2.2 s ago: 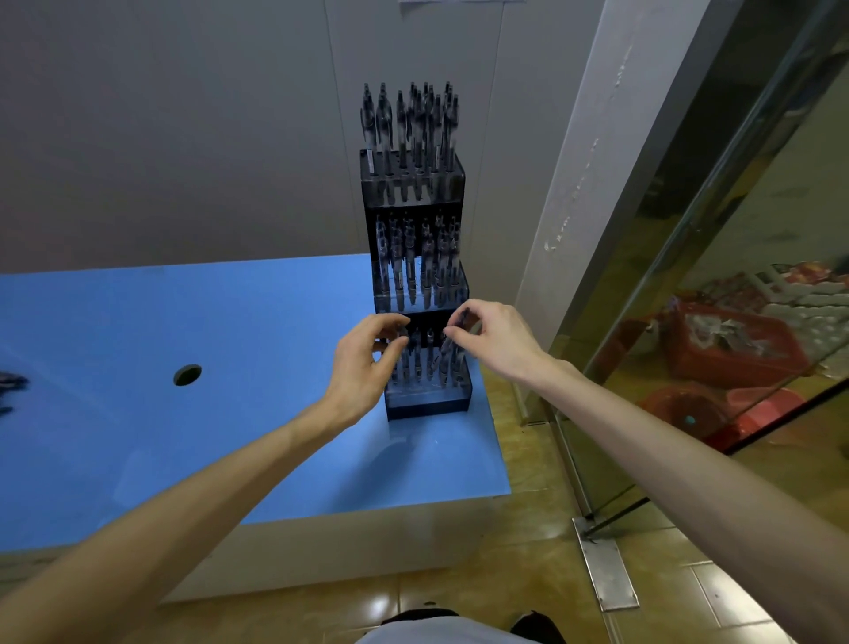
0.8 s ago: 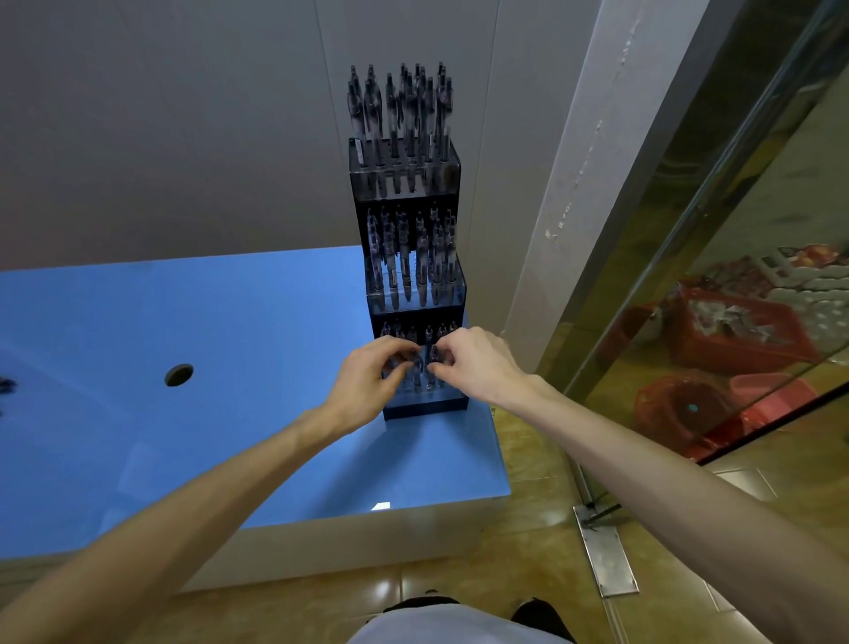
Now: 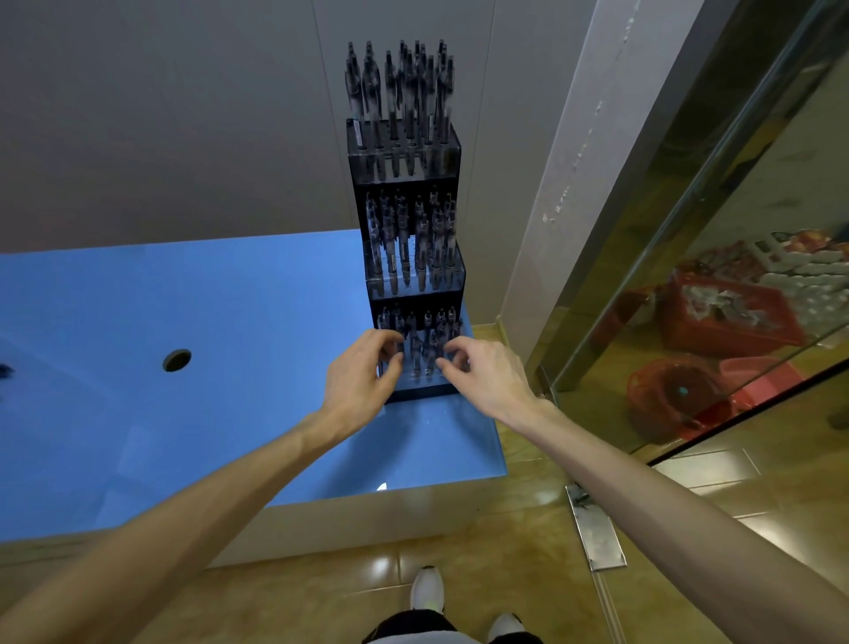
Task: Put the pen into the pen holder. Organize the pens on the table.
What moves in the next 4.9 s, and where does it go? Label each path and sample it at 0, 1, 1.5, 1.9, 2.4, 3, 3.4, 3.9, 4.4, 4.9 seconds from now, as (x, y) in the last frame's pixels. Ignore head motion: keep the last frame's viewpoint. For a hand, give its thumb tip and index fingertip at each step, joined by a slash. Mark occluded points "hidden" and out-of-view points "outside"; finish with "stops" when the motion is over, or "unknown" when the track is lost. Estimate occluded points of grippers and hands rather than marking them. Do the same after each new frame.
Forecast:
bunch of black gel pens: hidden hidden hidden hidden hidden outside outside outside outside (19, 341)
left hand: (397, 355)/(401, 343) (162, 591)/(138, 542) outside outside outside outside outside outside outside outside
right hand: (439, 356)/(444, 346) (254, 562)/(278, 478) outside outside outside outside outside outside outside/(3, 330) (14, 332)/(37, 326)

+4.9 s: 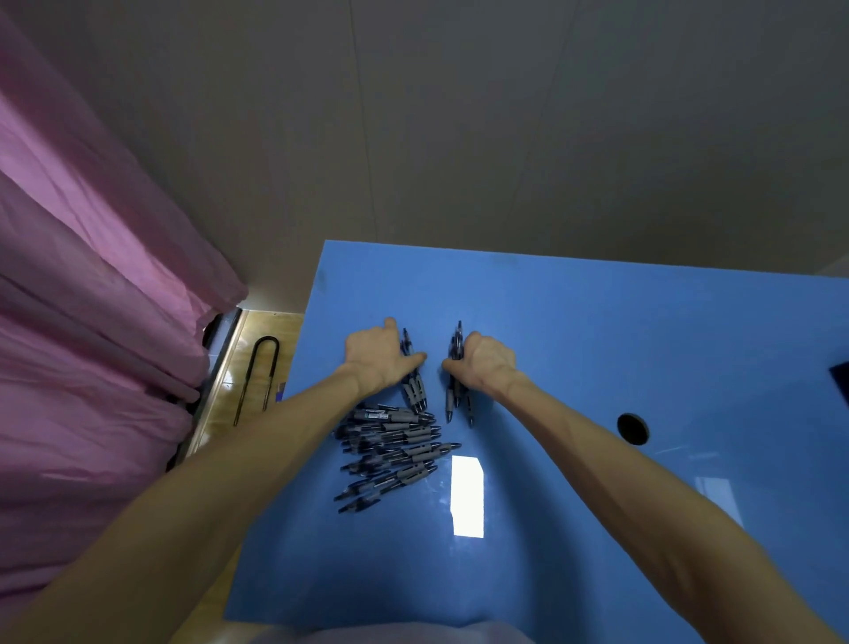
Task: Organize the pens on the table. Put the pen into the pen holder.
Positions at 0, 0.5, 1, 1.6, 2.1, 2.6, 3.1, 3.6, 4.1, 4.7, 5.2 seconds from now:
bunch of black gel pens: (458, 373) (491, 366) (503, 369) (549, 384) (798, 510) outside outside outside outside outside outside
bunch of black gel pens: (411, 376) (449, 350) (442, 352) (484, 354) (644, 434) outside outside outside outside outside outside
left hand: (423, 350)/(389, 335) (445, 356)/(437, 336) (450, 331)/(439, 330) (496, 330)/(485, 330) (698, 439)/(656, 422) outside outside outside outside outside outside
right hand: (448, 360)/(469, 357) (482, 353)/(500, 352) (498, 354)/(512, 352) (549, 362)/(551, 377) (767, 490)/(773, 503) outside outside outside outside outside outside

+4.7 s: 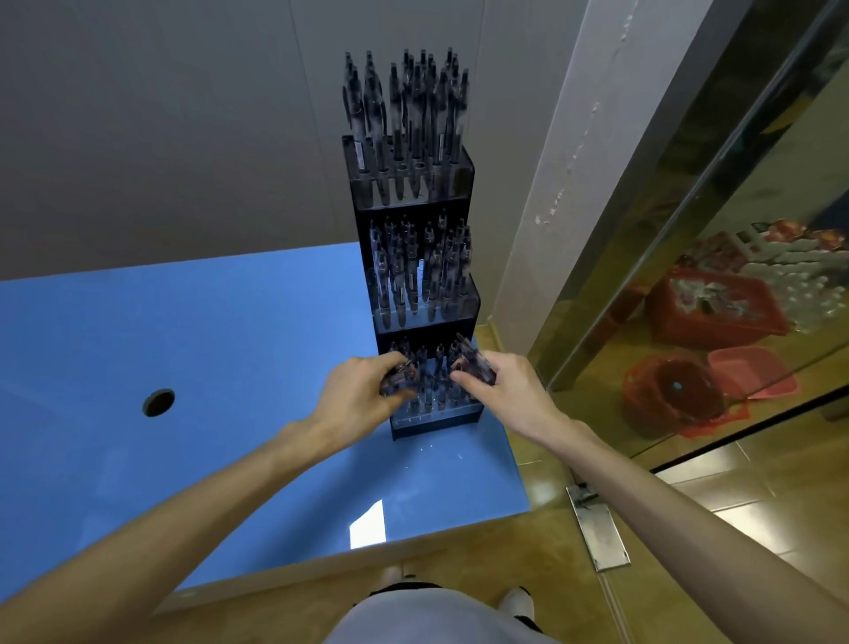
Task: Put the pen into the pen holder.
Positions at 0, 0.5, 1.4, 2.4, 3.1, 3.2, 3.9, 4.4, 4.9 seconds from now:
bunch of black gel pens: (472, 364) (507, 361) (499, 344) (439, 342) (440, 344) (438, 344) (482, 312) (464, 321) (443, 333)
bunch of black gel pens: (399, 377) (386, 373) (368, 369) (362, 372) (366, 379) (365, 386) (353, 345) (388, 347) (393, 354)
left hand: (411, 388)/(405, 378) (403, 371)/(405, 363) (386, 361)/(389, 336) (397, 367)/(393, 354) (398, 378)/(398, 365) (398, 386)/(397, 376) (362, 348)/(354, 352) (393, 336)/(392, 340) (400, 349)/(398, 336)
right hand: (456, 372)/(483, 387) (485, 346)/(476, 367) (483, 331)/(491, 347) (419, 342)/(425, 335) (425, 344)/(430, 343) (419, 352)/(428, 342) (472, 305)/(470, 326) (462, 285)/(462, 286) (442, 317)/(448, 306)

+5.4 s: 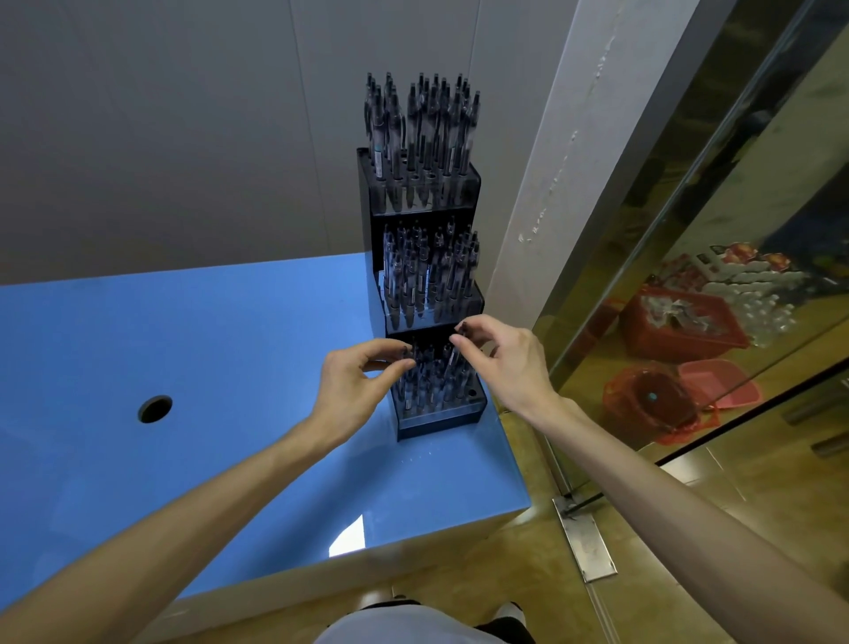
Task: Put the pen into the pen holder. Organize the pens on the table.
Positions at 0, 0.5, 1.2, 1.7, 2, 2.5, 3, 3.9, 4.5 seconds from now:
bunch of black gel pens: (454, 349) (451, 353) (452, 370) hidden hidden hidden hidden hidden hidden
left hand: (408, 363)/(405, 350) (406, 368)/(409, 363) (407, 367)/(412, 359) (396, 382)/(381, 367) (323, 453)/(290, 407) outside outside outside outside
right hand: (456, 335)/(459, 329) (455, 338)/(455, 328) (457, 359)/(454, 349) (456, 375)/(468, 329) (417, 430)/(431, 366) (52, 629)/(82, 513) outside outside outside

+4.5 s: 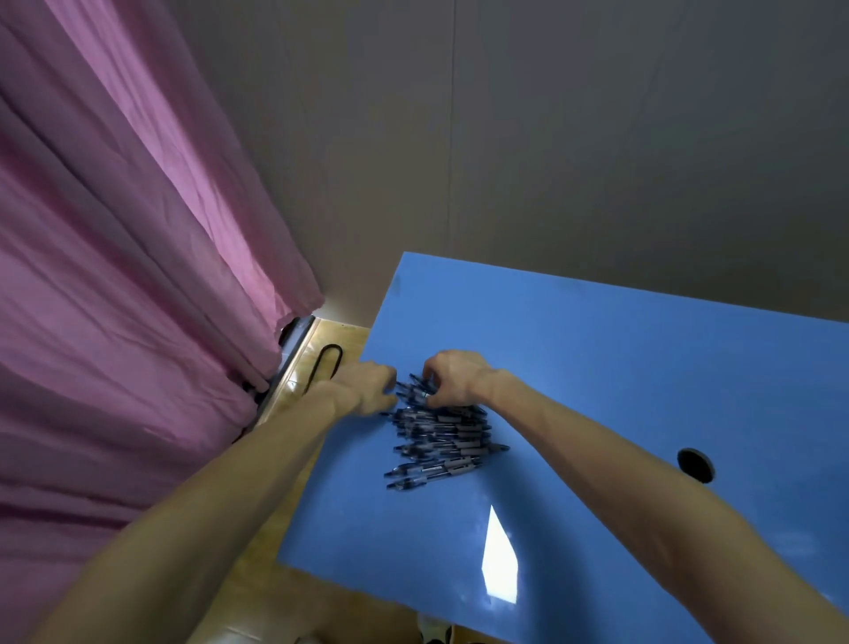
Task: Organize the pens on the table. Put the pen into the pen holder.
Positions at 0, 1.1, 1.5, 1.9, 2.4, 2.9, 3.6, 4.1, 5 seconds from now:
bunch of black gel pens: (427, 390) (454, 367) (485, 365) (487, 368) (501, 368) (526, 364) (628, 447) outside hidden
bunch of black gel pens: (432, 416) (445, 402) (449, 399) (463, 397) (463, 395) (457, 344) (488, 373) (795, 531) outside
left hand: (395, 395)/(385, 386) (418, 390)/(427, 375) (439, 364)/(412, 349) (470, 375)/(441, 344) (473, 358)/(454, 333) (465, 330)/(458, 321) (504, 371)/(488, 365) outside unknown
right hand: (427, 402)/(429, 378) (453, 378)/(465, 363) (477, 362)/(499, 361) (475, 363)/(502, 364) (493, 365)/(511, 372) (524, 364)/(535, 379) (623, 428)/(622, 460) outside unknown

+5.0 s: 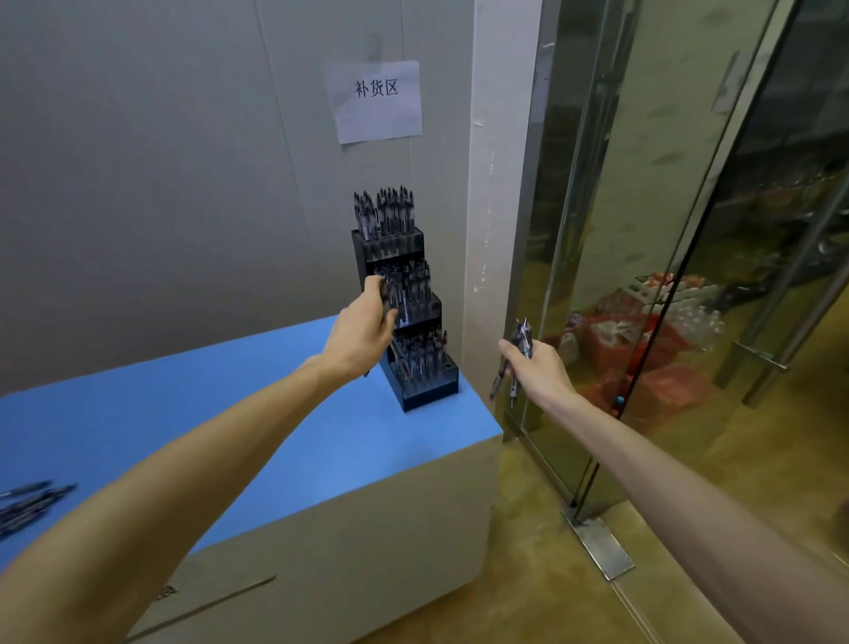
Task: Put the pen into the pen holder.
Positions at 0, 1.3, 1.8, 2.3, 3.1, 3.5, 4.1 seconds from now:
bunch of black gel pens: (517, 356) (456, 327) (446, 336) (450, 333) (420, 248) (407, 260) (401, 250)
bunch of black gel pens: (385, 308) (412, 283) (406, 280) (401, 281) (383, 245) (380, 249) (360, 233)
left hand: (392, 308)/(389, 296) (414, 287)/(409, 270) (410, 282)/(404, 266) (405, 283)/(398, 264) (388, 250)/(379, 231) (385, 254)/(377, 233) (367, 238)/(356, 218)
right hand: (503, 340)/(507, 367) (449, 329)/(456, 334) (444, 341)/(454, 342) (451, 346)/(465, 340) (412, 254)/(422, 264) (401, 267)/(412, 267) (395, 273)/(414, 263)

